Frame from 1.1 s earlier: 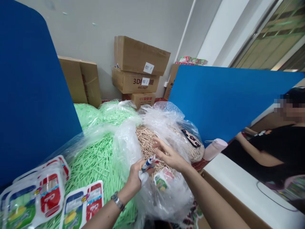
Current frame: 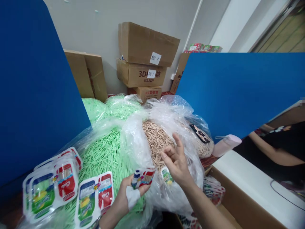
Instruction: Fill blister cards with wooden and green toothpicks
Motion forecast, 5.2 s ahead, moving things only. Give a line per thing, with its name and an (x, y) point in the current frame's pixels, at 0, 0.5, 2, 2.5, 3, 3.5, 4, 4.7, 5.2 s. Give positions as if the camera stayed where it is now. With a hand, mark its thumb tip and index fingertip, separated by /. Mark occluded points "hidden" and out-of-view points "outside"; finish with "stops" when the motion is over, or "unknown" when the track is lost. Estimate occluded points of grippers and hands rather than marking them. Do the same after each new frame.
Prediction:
green and red printed blister card: (142, 179) (139, 179) (130, 184) (109, 179) (110, 176) (110, 179) (110, 182) (106, 179) (107, 179)
left hand: (149, 185)/(148, 184) (145, 186)/(142, 185) (129, 183)/(126, 182) (114, 182)/(105, 191) (109, 185)/(101, 194) unknown
right hand: (164, 154)/(170, 137) (151, 163)/(149, 159) (140, 173)/(138, 162) (118, 170)/(118, 168) (139, 184)/(137, 185) (134, 198)/(136, 197) (133, 189)/(134, 191) (135, 188)/(136, 191) (134, 200)/(134, 201)

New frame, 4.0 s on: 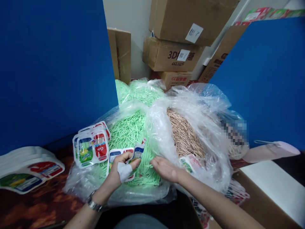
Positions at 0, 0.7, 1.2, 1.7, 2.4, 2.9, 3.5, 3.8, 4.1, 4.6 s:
green and red printed blister card: (136, 155) (133, 152) (135, 152) (135, 153) (142, 152) (142, 154) (124, 155) (98, 151) (93, 149) (93, 150)
green and red printed blister card: (119, 162) (119, 162) (119, 162) (119, 162) (119, 162) (119, 162) (119, 162) (119, 162) (119, 168) (124, 161)
bunch of green toothpicks: hidden hidden hidden (161, 152) (157, 146) (143, 151) hidden hidden hidden hidden
left hand: (139, 160)/(138, 161) (136, 157)/(135, 158) (137, 157)/(137, 159) (137, 158)/(135, 161) (144, 162)/(140, 166) (142, 163)/(141, 165) (121, 156)/(120, 154) (95, 148)/(95, 146) (91, 143)/(83, 139) (86, 143)/(74, 136)
right hand: (153, 166)/(153, 168) (154, 166)/(154, 168) (152, 174)/(151, 175) (160, 149)/(156, 149) (157, 145)/(150, 145) (153, 141)/(149, 139) (143, 152)/(143, 148) (132, 161)/(133, 152) (129, 156)/(132, 151) (134, 146)/(134, 149)

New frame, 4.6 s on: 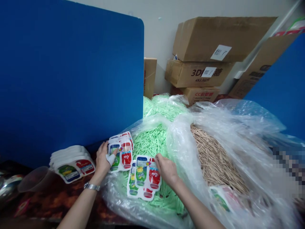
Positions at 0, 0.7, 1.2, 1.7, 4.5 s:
green and red printed blister card: (148, 172) (189, 179) (188, 183) (197, 192) (198, 196)
left hand: (116, 148)/(108, 141) (168, 182)/(166, 178) (173, 188)/(170, 186) (178, 198)/(175, 195) (182, 197)/(176, 202)
right hand: (156, 160)/(156, 162) (174, 168)/(171, 171) (200, 180)/(192, 171) (212, 219)/(200, 204) (216, 186)/(210, 184)

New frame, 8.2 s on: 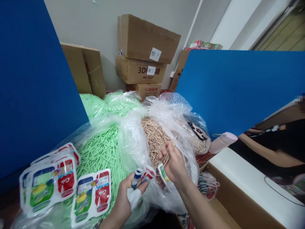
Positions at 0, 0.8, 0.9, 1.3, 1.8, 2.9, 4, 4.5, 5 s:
green and red printed blister card: (143, 177) (138, 175) (139, 174) (137, 178) (121, 182) (102, 181) (100, 177) (111, 178) (107, 186)
bunch of wooden toothpicks: (166, 153) (150, 161) (152, 160) hidden hidden hidden hidden hidden hidden
bunch of green toothpicks: hidden hidden hidden hidden hidden hidden (133, 173) (140, 153) (125, 163)
left hand: (148, 182)/(147, 181) (144, 176)/(143, 183) (145, 176)/(144, 180) (142, 170)/(143, 174) (126, 175)/(124, 177) (109, 185)/(102, 193) (107, 181)/(100, 191) (116, 184)/(108, 192) (115, 185)/(114, 189)
right hand: (169, 142)/(166, 147) (149, 162)/(145, 159) (154, 161)/(151, 148) (152, 164)/(146, 148) (127, 169)/(128, 161) (138, 189)/(138, 190) (130, 175)/(130, 179) (140, 150)/(137, 151) (121, 163)/(115, 163)

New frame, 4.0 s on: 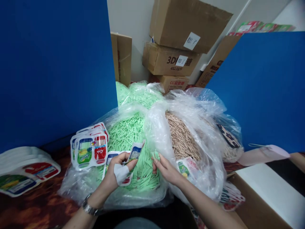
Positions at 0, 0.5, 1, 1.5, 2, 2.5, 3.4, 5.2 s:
green and red printed blister card: (135, 154) (142, 157) (143, 161) (146, 155) (125, 158) (92, 152) (91, 149) (91, 149)
green and red printed blister card: (117, 166) (117, 166) (117, 166) (117, 166) (117, 166) (117, 170) (130, 167) hidden
bunch of green toothpicks: (156, 159) (172, 142) (157, 148) (141, 152) hidden hidden hidden hidden
left hand: (135, 160)/(129, 165) (141, 164)/(135, 169) (142, 165)/(141, 167) (139, 162)/(142, 161) (120, 155)/(117, 158) (89, 142)/(81, 138) (141, 171)/(140, 164) unknown
right hand: (154, 160)/(153, 164) (173, 139)/(168, 140) (154, 147)/(147, 145) (156, 143)/(153, 142) (142, 153)/(140, 144) (127, 157)/(130, 153) (140, 154)/(140, 160) (172, 167)/(164, 162)

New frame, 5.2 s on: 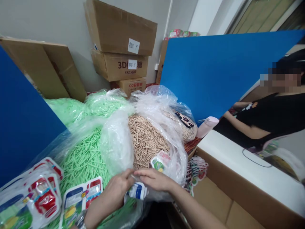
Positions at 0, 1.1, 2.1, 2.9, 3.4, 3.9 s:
green and red printed blister card: hidden (130, 198) (126, 195) (124, 196) (120, 198) (129, 214)
clear plastic bag of wooden toothpicks: (147, 149) (142, 150) (141, 148) (141, 149) (141, 151) (143, 151)
right hand: (141, 175)/(133, 173) (147, 169)/(139, 163) (151, 150)/(149, 146) (145, 157)/(139, 148) (145, 158)/(139, 150) unknown

